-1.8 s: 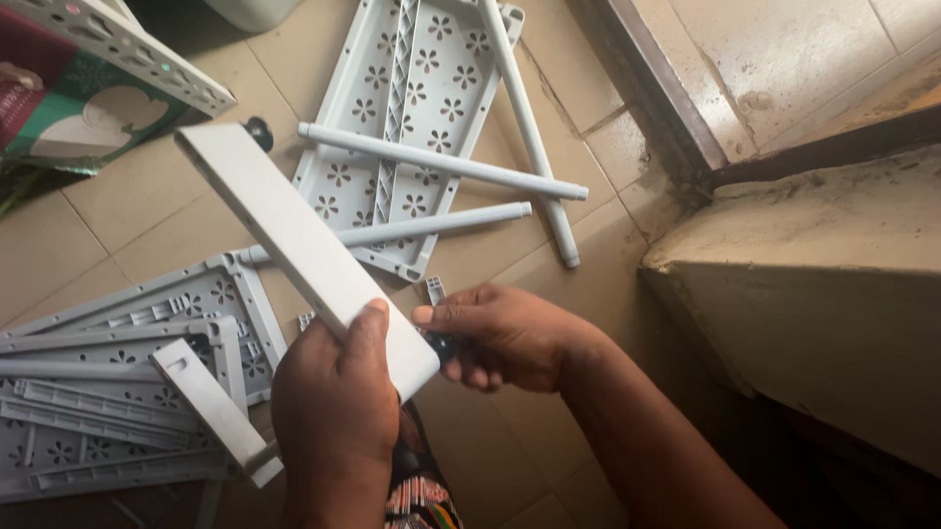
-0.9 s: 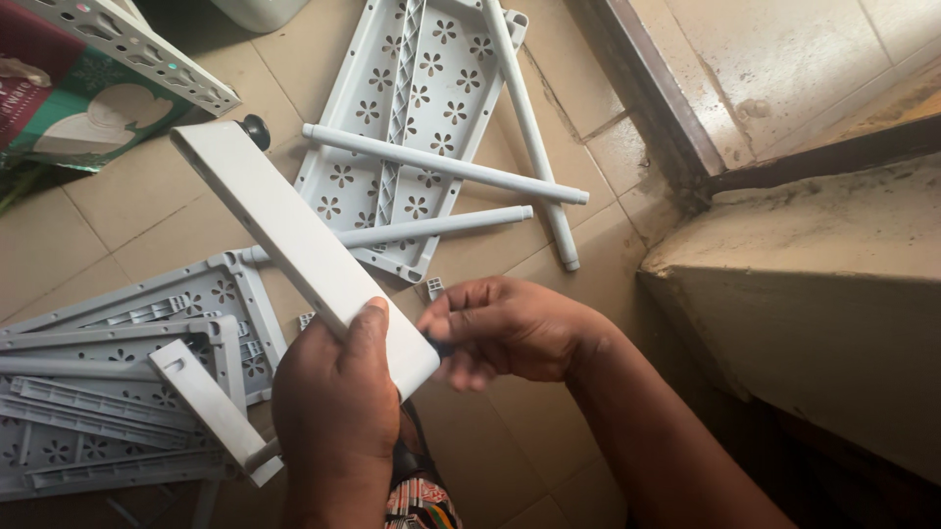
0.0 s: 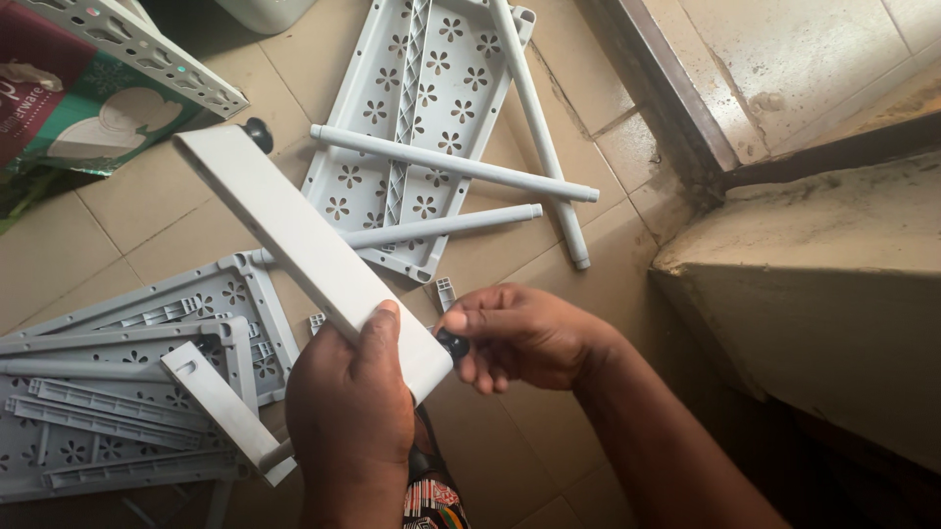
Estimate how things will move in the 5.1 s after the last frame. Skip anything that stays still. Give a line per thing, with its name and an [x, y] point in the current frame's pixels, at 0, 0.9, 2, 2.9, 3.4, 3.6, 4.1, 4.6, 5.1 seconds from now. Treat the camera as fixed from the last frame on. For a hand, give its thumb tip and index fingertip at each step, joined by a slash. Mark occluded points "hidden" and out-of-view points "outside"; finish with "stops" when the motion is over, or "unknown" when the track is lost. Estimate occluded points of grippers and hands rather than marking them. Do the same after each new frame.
white plastic base bar: [312, 262] [312, 258] [310, 263] [290, 269] [327, 264] [398, 283] [410, 393] [429, 411] [435, 405]
white plastic base bar: [228, 413] [227, 410] [233, 414] [233, 446] [234, 428] [239, 428] [231, 418] [244, 432] [255, 414]
black caster wheel: [453, 345] [451, 339] [451, 348] [458, 304] [461, 282] [437, 268] [440, 300] [444, 335] hidden
black caster wheel: [257, 135] [256, 133] [258, 142] [224, 161] [271, 141] [301, 179] [371, 268] [404, 300] [461, 249]
left hand: [385, 299]/[392, 331] [386, 298]/[390, 331] [385, 306]/[394, 338] [366, 304]/[379, 328] [399, 308]/[400, 336] [461, 330]/[444, 363] [324, 289]/[318, 263] [332, 295]/[376, 293] [325, 284]/[371, 308]
right hand: [449, 317]/[435, 340] [464, 337]/[437, 316] [455, 325]/[439, 338] [417, 295]/[398, 327] [461, 249]/[456, 256] [409, 228]/[390, 258] [402, 384]/[402, 391] [381, 256]/[382, 297] [459, 215]/[453, 255]

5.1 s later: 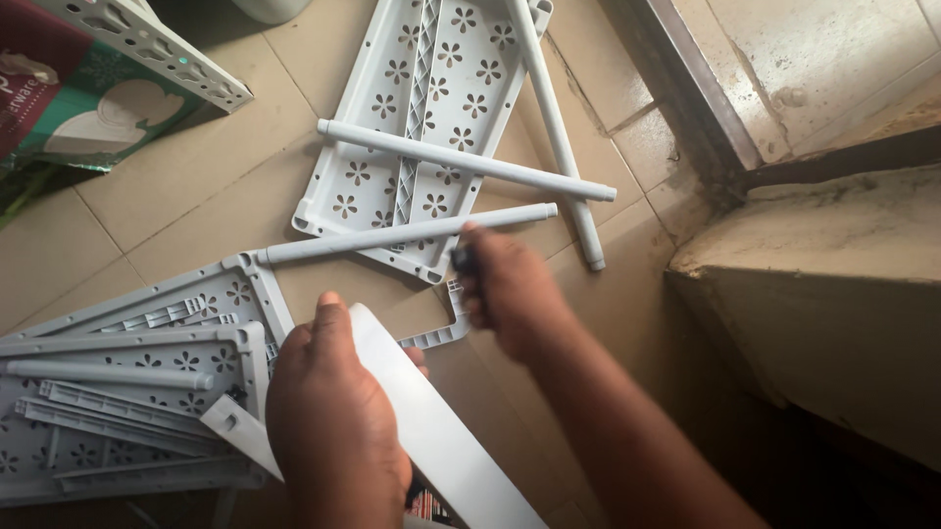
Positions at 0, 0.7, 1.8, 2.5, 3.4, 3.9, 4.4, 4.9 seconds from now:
white plastic base bar: [438, 426] [485, 467] [554, 427] [545, 519] [569, 467] [572, 498] outside outside
white plastic base bar: [247, 438] [230, 450] [201, 342] [236, 185] [259, 216] [294, 185] [380, 22] [474, 56]
white lattice crossbar: hidden outside [327, 439] [340, 386] [338, 378] [357, 374] [419, 301] [427, 301]
black caster wheel: hidden hidden [615, 489] [485, 285] [464, 232] [409, 242] stops
black caster wheel: [465, 260] [548, 510] [607, 502] [475, 272] [465, 215] [421, 199] stops
black caster wheel: hidden hidden [137, 427] [121, 217] [163, 251] [187, 215] [344, 23] [426, 181]
left hand: [323, 298]/[371, 322] [443, 302]/[438, 320] [352, 437]/[330, 409] [387, 424]/[390, 407] [392, 413]/[393, 404] [401, 424]/[405, 408] [447, 439]/[440, 409] [415, 397]/[355, 359]
right hand: [463, 225]/[457, 266] [493, 472]/[486, 449] [586, 374]/[568, 384] [498, 209]/[483, 215] [505, 163]/[475, 188] [423, 188]/[416, 189] [383, 76]/outside [424, 113]/[487, 13]

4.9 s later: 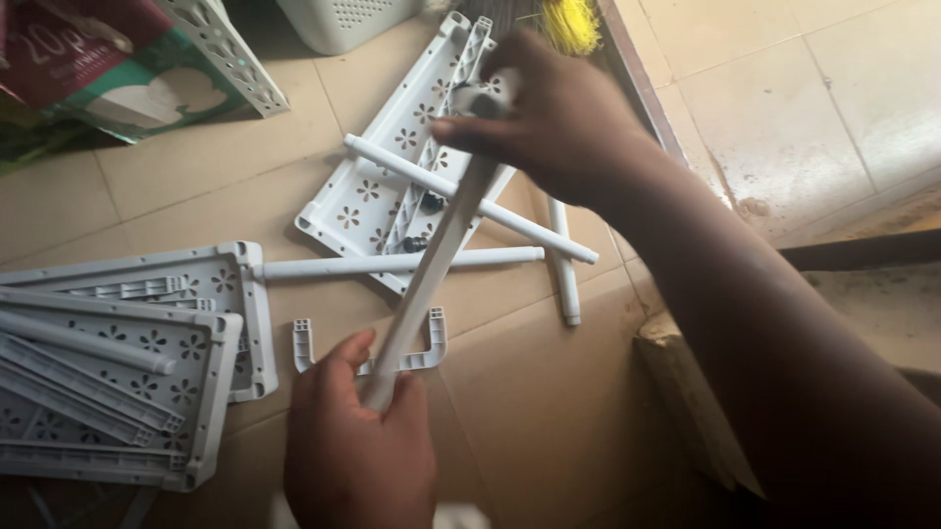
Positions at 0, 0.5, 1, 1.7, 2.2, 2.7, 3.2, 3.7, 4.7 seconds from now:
white plastic base bar: [448, 517] [130, 355] [157, 339] [161, 300] [117, 279] [185, 278] [86, 311] [170, 254] [286, 175]
white plastic base bar: [485, 100] [466, 343] [456, 414] [469, 411] [471, 415] [469, 422] [459, 427] [486, 419] [512, 453]
white lattice crossbar: [429, 279] [265, 326] [268, 365] [271, 344] [237, 310] [275, 336] [222, 324] [264, 269] [377, 323]
black caster wheel: [436, 184] [486, 308] [472, 369] [485, 361] [488, 361] [491, 366] [484, 381] hidden hidden
left hand: [408, 364]/[362, 326] [327, 333]/[376, 335] [330, 359]/[363, 384] [326, 342]/[361, 369] [320, 333]/[361, 361] [326, 327]/[362, 364] [297, 334]/[339, 366] [363, 317]/[382, 351] [452, 351]/[450, 355]
right hand: [446, 134]/[495, 78] [424, 332]/[473, 296] [407, 411]/[453, 356] [405, 415]/[461, 354] [418, 406]/[469, 358] [391, 431]/[459, 357] [407, 424]/[468, 382] [507, 325]/[495, 317] [484, 326]/[481, 343]

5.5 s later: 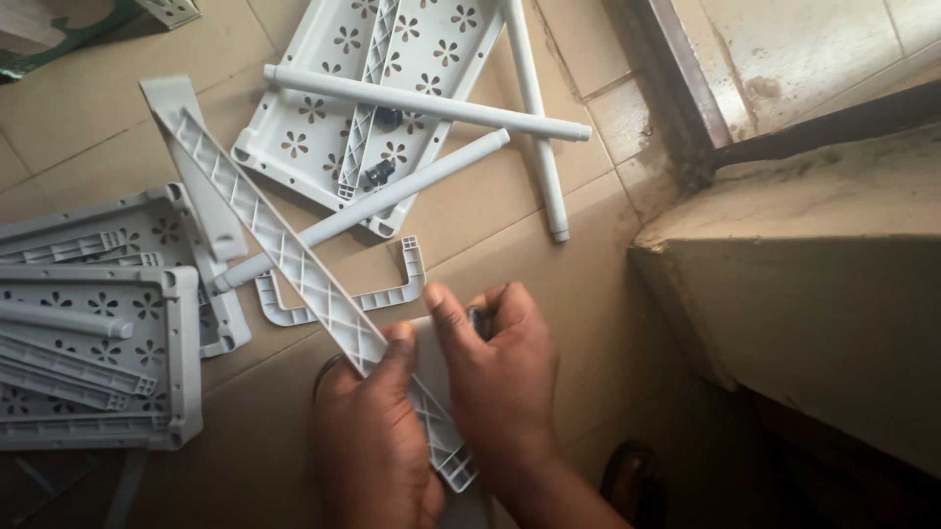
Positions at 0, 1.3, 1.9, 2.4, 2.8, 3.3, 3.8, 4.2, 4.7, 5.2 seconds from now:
white plastic base bar: [196, 169] [189, 178] [148, 177] [146, 146] [118, 140] [169, 164] [202, 72] [178, 43] outside [537, 184]
white plastic base bar: [438, 385] [466, 441] [443, 402] [474, 377] [468, 337] [531, 265] [459, 156] [449, 166] [508, 214] [508, 214]
white lattice crossbar: [324, 298] [309, 291] [288, 299] [299, 280] [293, 290] [322, 279] [344, 253] [348, 244] [490, 250] [243, 282]
black caster wheel: [479, 320] [452, 285] [422, 242] [441, 194] [400, 124] stops
left hand: [396, 314]/[414, 320] [397, 301]/[412, 312] [383, 292]/[397, 291] [402, 292]/[365, 294] [398, 296]/[376, 295] [395, 286]/[378, 290] [344, 312]/[404, 330] [366, 320]/[383, 328] [450, 379]/[412, 340] [373, 353]/[396, 356]
right hand: [436, 291]/[462, 324] [425, 322]/[453, 307] [431, 286]/[444, 285] [454, 202]/[449, 211] [430, 181]/[412, 190] [478, 241]/[472, 249] [492, 123]/[483, 132] [470, 110]/[488, 132] outside/[547, 38] [569, 267]/[506, 275]

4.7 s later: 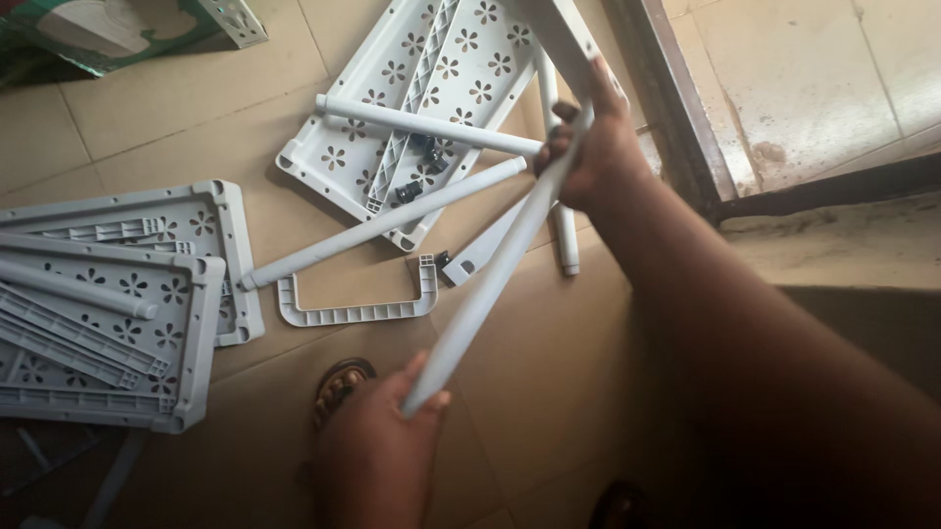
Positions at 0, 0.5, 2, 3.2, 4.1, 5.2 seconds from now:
white plastic base bar: [570, 51] [540, 226] [450, 293] [403, 249] [438, 250] [478, 271]
white lattice crossbar: [493, 279] [274, 283] [214, 415] [216, 370] [195, 371] [221, 319]
left hand: [445, 393]/[413, 354] [379, 360]/[396, 368] [350, 381]/[362, 399] [324, 356]/[347, 374] [321, 348]/[350, 369] [352, 344]/[376, 365]
right hand: [601, 55]/[558, 105] [562, 302]/[506, 303] [408, 414]/[424, 382] [382, 374]/[411, 372] [413, 375]/[439, 386] [446, 374]/[456, 376]

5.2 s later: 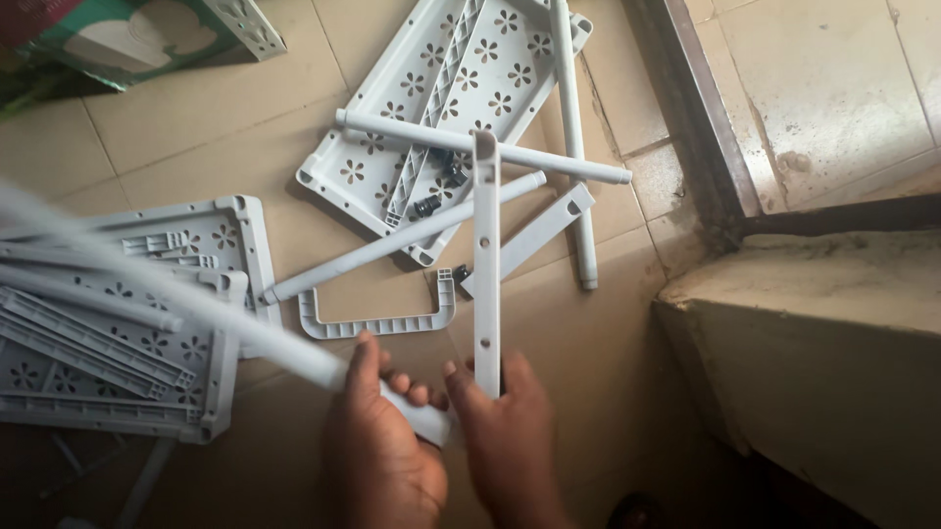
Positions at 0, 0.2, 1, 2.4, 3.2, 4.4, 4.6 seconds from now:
white plastic base bar: [487, 267] [490, 245] [449, 206] [419, 400] [506, 259] [470, 251] [479, 236]
white lattice crossbar: [228, 316] [263, 246] [354, 229] [360, 209] stops
left hand: [359, 340]/[383, 361] [409, 352]/[403, 330] [291, 353]/[345, 306] [279, 353]/[338, 328] [439, 356]/[459, 340] [337, 357]/[369, 348] [339, 357]/[370, 331]
right hand: [453, 372]/[463, 373] [460, 364]/[464, 360] [469, 297]/[471, 283] [363, 318]/[380, 310] [537, 118]/[528, 113] [550, 189]/[531, 199] [562, 183]/[547, 189]

